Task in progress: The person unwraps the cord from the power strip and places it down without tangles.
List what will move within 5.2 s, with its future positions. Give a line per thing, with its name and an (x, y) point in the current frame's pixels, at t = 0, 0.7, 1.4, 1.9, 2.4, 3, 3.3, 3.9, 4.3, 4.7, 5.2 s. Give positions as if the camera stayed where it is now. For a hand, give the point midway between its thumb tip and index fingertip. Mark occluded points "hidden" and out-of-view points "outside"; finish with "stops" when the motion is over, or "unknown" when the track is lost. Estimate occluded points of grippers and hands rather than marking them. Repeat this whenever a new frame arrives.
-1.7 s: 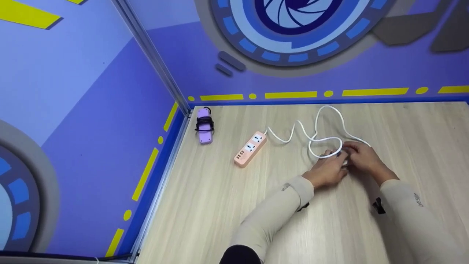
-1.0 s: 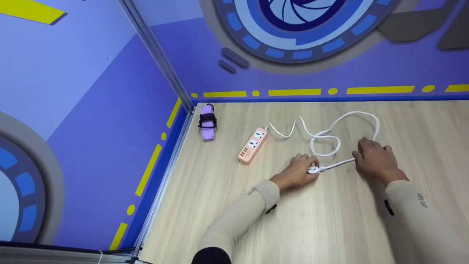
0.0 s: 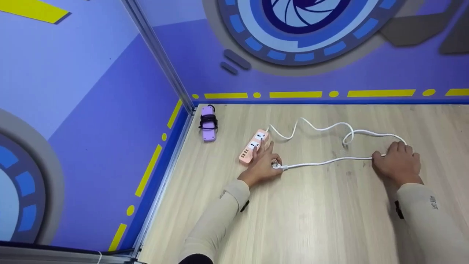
pink power strip with white cord: (254, 147) (252, 142) (248, 127) (249, 124) stops
left hand: (284, 170) (265, 159) (259, 136) (259, 135) (261, 134) (255, 143) (229, 141) (213, 135) (213, 134) (211, 138) (210, 138)
right hand: (388, 153) (417, 154) (423, 155) (420, 150) (409, 139) (387, 136) (379, 144) (394, 139) (403, 143) (399, 143) (392, 146)

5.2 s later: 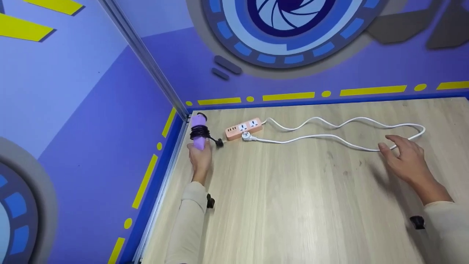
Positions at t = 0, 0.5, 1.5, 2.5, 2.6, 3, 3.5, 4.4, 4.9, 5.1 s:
purple power strip with black cord: (199, 131) (237, 128) (278, 135) (281, 141) (281, 143) (277, 142) (264, 137) (266, 137) (268, 138) (269, 138)
left hand: (205, 145) (238, 141) (274, 148) (277, 153) (277, 154) (273, 154) (262, 149) (263, 148) (266, 149) (267, 150)
right hand: (385, 143) (357, 146) (288, 164) (308, 148) (310, 143) (324, 135) (336, 154) (347, 170) (320, 159) (297, 161)

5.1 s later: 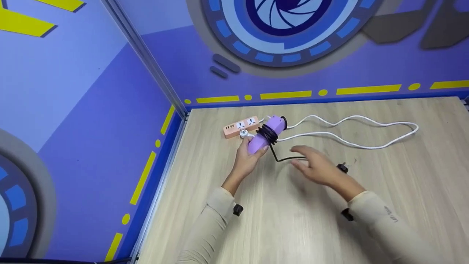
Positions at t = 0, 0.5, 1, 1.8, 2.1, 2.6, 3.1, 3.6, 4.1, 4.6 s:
purple power strip with black cord: (267, 134) (269, 133) (271, 136) (257, 134) (251, 135) (249, 136) (253, 136) (265, 138) (269, 138) (272, 143)
left hand: (264, 146) (267, 145) (269, 147) (256, 145) (251, 146) (249, 149) (252, 149) (264, 150) (267, 150) (268, 154)
right hand: (294, 158) (276, 158) (283, 150) (308, 152) (317, 159) (324, 161) (316, 151) (287, 155) (285, 156) (292, 146)

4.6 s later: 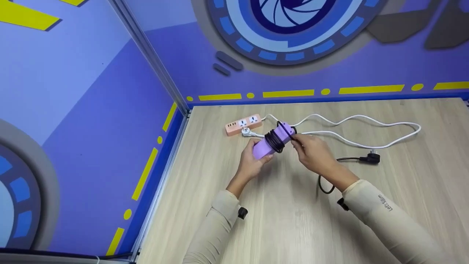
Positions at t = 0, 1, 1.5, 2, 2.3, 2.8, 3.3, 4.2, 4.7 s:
purple power strip with black cord: (274, 141) (253, 134) (250, 134) (253, 135) (256, 136) (266, 135) (268, 136) (273, 142) (276, 144)
left hand: (270, 152) (253, 147) (250, 147) (252, 147) (256, 149) (265, 148) (267, 148) (270, 153) (272, 154)
right hand: (294, 144) (333, 156) (335, 160) (329, 163) (322, 158) (298, 150) (281, 157) (291, 143) (302, 137)

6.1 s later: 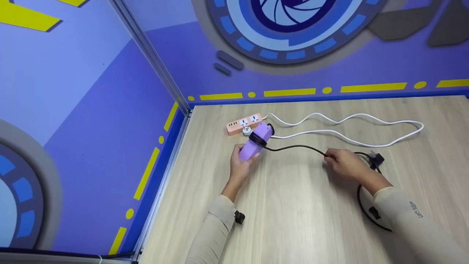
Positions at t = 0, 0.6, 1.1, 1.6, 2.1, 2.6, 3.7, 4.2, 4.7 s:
purple power strip with black cord: (256, 142) (260, 140) (269, 139) (272, 141) (273, 143) (266, 143) (253, 140) (257, 140) (267, 140)
left hand: (256, 152) (259, 153) (268, 152) (270, 152) (270, 155) (264, 154) (252, 151) (256, 151) (266, 152)
right hand: (328, 162) (315, 158) (287, 158) (287, 162) (289, 151) (303, 146) (337, 156) (327, 158) (296, 155)

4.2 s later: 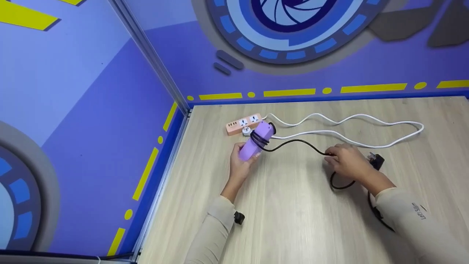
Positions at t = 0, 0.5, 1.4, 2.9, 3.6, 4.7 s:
purple power strip with black cord: (256, 141) (267, 141) (276, 143) (256, 143) (253, 146) (266, 144)
left hand: (256, 152) (265, 152) (274, 155) (255, 155) (251, 156) (265, 156)
right hand: (327, 158) (295, 155) (284, 161) (322, 156) (340, 157) (296, 159)

